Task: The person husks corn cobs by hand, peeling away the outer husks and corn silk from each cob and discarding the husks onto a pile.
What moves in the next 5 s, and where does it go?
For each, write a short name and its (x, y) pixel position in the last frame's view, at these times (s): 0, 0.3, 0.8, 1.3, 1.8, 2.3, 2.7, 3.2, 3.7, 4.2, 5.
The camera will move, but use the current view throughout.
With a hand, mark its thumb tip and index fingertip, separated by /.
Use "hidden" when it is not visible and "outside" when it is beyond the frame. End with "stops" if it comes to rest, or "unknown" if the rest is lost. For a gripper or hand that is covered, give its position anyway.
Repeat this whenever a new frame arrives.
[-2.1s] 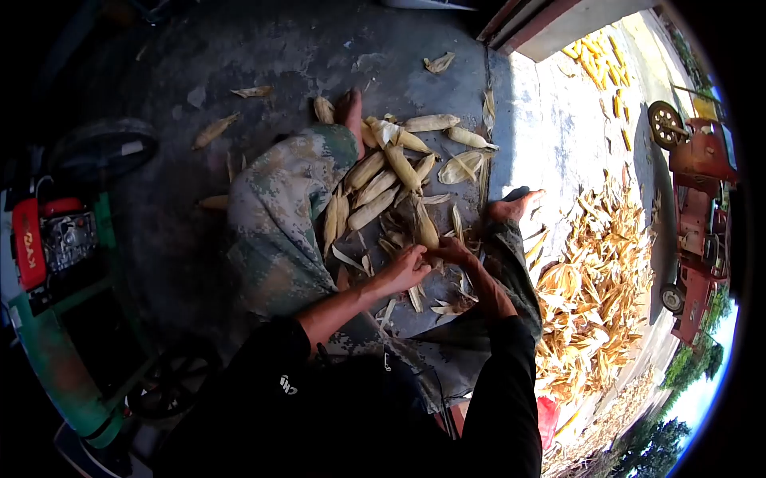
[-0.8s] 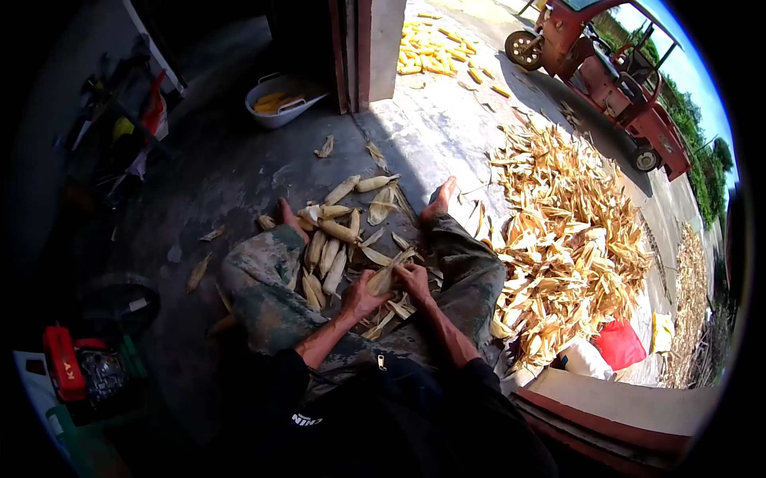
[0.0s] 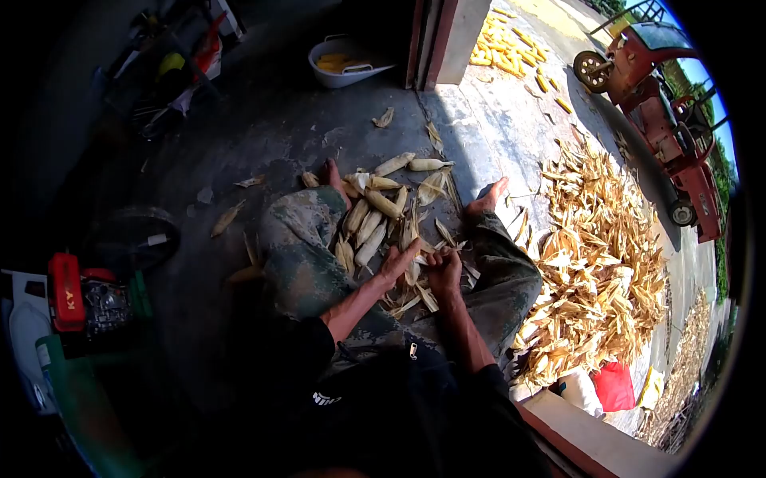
corn cob: (410, 237) (381, 242) (418, 277) (434, 268) (412, 250) (396, 238) (404, 249) (458, 243) (428, 236) (418, 244) (405, 244)
left hand: (416, 241)/(417, 243) (373, 217)/(385, 230) (430, 261)/(432, 274) (443, 287)/(434, 247) (422, 241)/(416, 243) (385, 212)/(398, 219) (396, 225)/(405, 228) (407, 244)/(409, 255) (415, 243)/(413, 240) (433, 258)/(422, 240) (410, 263)/(403, 242)
right hand: (447, 248)/(444, 251) (427, 263)/(422, 268) (447, 241)/(433, 253) (437, 257)/(428, 258) (435, 263)/(435, 273) (439, 254)/(453, 247) (397, 270)/(394, 266) (451, 248)/(435, 254) (422, 263)/(433, 250) (409, 266)/(409, 261) (395, 310)/(386, 291)

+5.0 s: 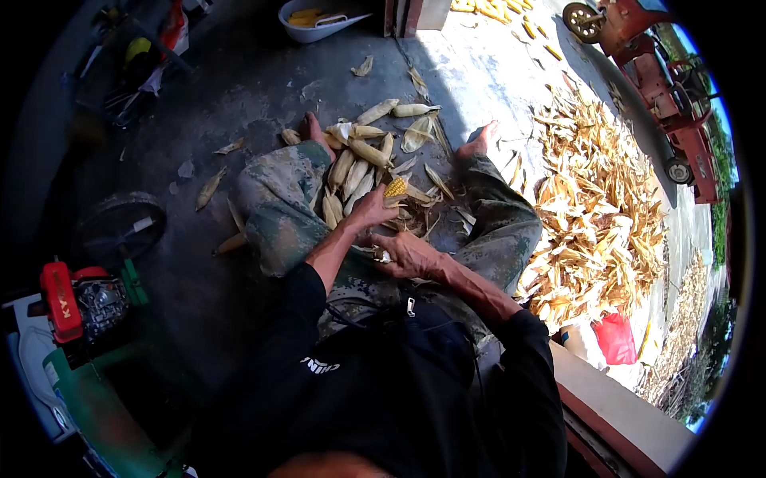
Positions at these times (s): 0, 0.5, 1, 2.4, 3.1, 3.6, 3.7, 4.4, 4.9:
corn cob: (394, 191) (413, 192) (415, 198) (471, 146) hidden hidden hidden hidden hidden
corn cob: (369, 153) (369, 153) (369, 153) (369, 153) (369, 153) (360, 154) (364, 157) (414, 206) (418, 205)
left hand: (401, 211)/(392, 190) (419, 206)/(419, 196) (415, 221)/(414, 200) (401, 183)/(400, 196) (410, 202)/(407, 198) (391, 179)/(391, 178) (382, 171)/(377, 173) (421, 225)/(403, 207) (425, 230)/(408, 203)
right hand: (388, 262)/(377, 242) (566, 159)/(586, 138) (433, 202)/(430, 205) (471, 132)/(474, 131) (403, 176)/(405, 164) (370, 168)/(373, 166) (380, 178)/(378, 180) (430, 194)/(423, 196) (436, 193)/(434, 200)

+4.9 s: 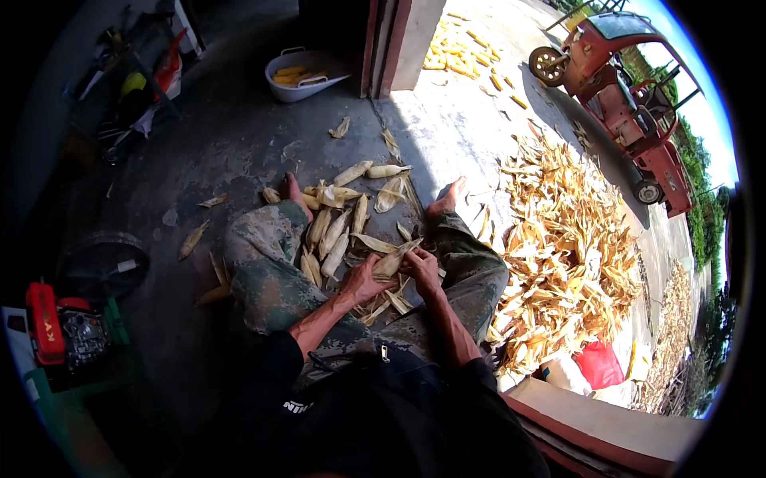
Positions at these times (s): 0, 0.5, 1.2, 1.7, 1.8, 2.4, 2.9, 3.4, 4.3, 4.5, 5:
corn cob: (390, 263) (360, 250) (387, 270) (385, 253) (378, 256) (374, 266) (400, 267) (382, 235) (385, 240) (386, 241) (366, 253)
left hand: (397, 285)/(381, 261) (359, 234)/(355, 233) (390, 261)/(393, 266) (395, 265)/(385, 252) (385, 251)/(381, 252) (383, 249)/(388, 264) (398, 290)/(390, 249) (390, 256)/(389, 245) (384, 255)/(383, 248) (388, 256)/(385, 247) (382, 257)/(379, 254)
right hand: (406, 250)/(405, 257) (426, 246)/(417, 251) (409, 249)/(400, 253) (413, 254)/(400, 258) (416, 249)/(401, 251) (403, 246)/(385, 251) (423, 245)/(411, 255) (404, 262)/(408, 268) (369, 275)/(368, 272) (369, 277)/(369, 279) (366, 290)/(365, 293)

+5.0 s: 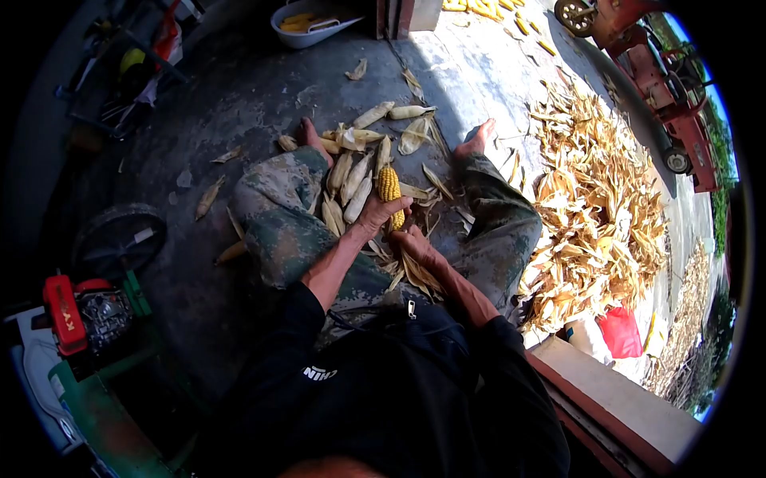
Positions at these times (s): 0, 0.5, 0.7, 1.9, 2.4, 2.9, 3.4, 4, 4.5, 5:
corn cob: (390, 197) (396, 199) (382, 203) (387, 207) (403, 222) outside hidden hidden hidden hidden
corn cob: (408, 112) (408, 112) (408, 112) (408, 112) (408, 112) (408, 112) (408, 112) (403, 115) (432, 217) (403, 189)
left hand: (408, 202)/(405, 199) (414, 208)/(403, 197) (398, 203)/(385, 200) (388, 191)/(385, 190) (371, 183)/(377, 190) (413, 210)/(408, 213) (413, 196)/(412, 199) (411, 196)/(411, 197) (407, 194)/(406, 197) (411, 199)/(412, 196)
right hand: (391, 238)/(390, 241) (392, 243)/(394, 246) (386, 249)/(390, 248) (383, 225)/(386, 223) (412, 220)/(406, 234) (498, 6)/(495, 4) (420, 161)/(420, 143) (408, 119)/(410, 107) (435, 217)/(435, 206) (414, 204)/(405, 188)

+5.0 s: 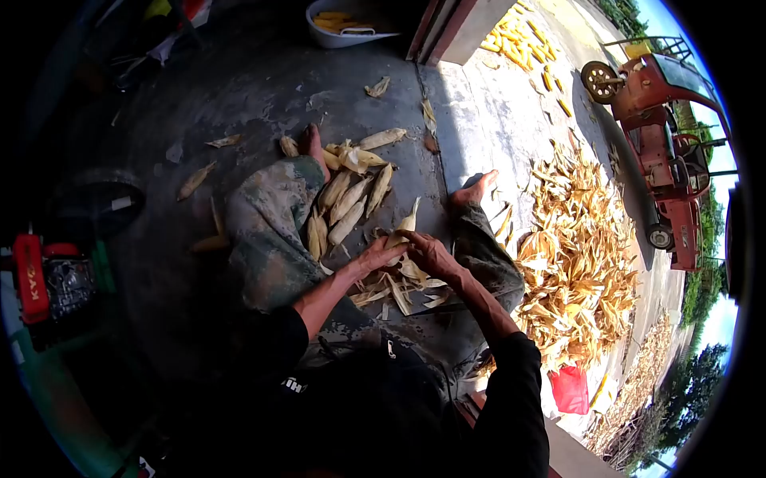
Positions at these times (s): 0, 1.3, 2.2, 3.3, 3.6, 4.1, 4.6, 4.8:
corn cob: (401, 233) (401, 244) (401, 276) (387, 241) (382, 241) (383, 240) (379, 224) (400, 233)
left hand: (408, 246)/(407, 240) (416, 260)/(403, 246) (413, 270)/(409, 269) (405, 246)/(393, 230) (400, 238)/(387, 230) (395, 254)/(382, 231) (394, 241)/(387, 223) (411, 260)/(403, 224)
right hand: (409, 251)/(404, 233) (417, 246)/(414, 253) (434, 243)/(420, 258) (394, 264)/(383, 264) (375, 273)/(369, 278) (369, 289)/(368, 287) (580, 266)/(590, 266) (559, 269)/(568, 265)

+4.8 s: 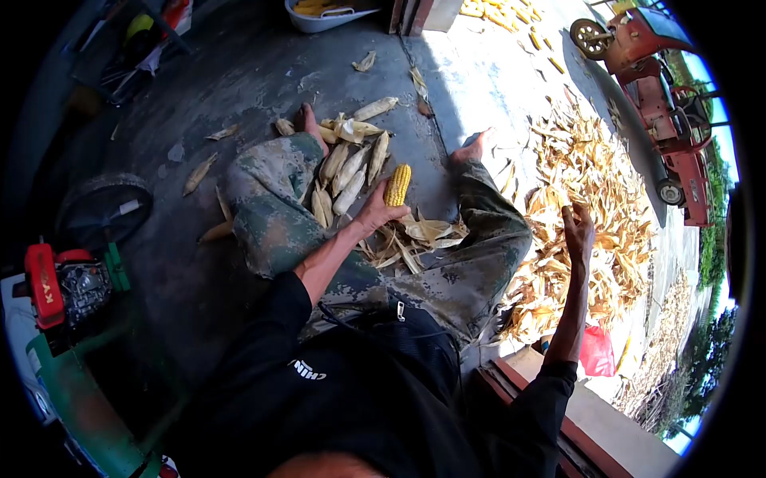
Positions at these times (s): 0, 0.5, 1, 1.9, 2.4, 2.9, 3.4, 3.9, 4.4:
corn cob: (397, 186) (406, 198) (405, 220) hidden hidden hidden hidden hidden hidden
corn cob with loose pale husk: (360, 129) (360, 129) (360, 129) (360, 129) (351, 130) (363, 137) (398, 173) (387, 185) (396, 212)
left hand: (411, 211)/(399, 178) (403, 221)/(401, 188) (407, 208)/(413, 195) (401, 195)/(402, 195) (400, 188)/(402, 191) (404, 189)/(405, 188) (404, 184)/(387, 168) (397, 190)/(393, 181) (411, 223)/(405, 204)
right hand: (565, 208)/(575, 206) (405, 202)/(398, 204) (398, 218)/(395, 213) (396, 160)/(395, 149) (345, 138)/(331, 121) (358, 149)/(352, 128) (405, 160)/(396, 162) (431, 197)/(422, 197) (420, 207)/(416, 205)

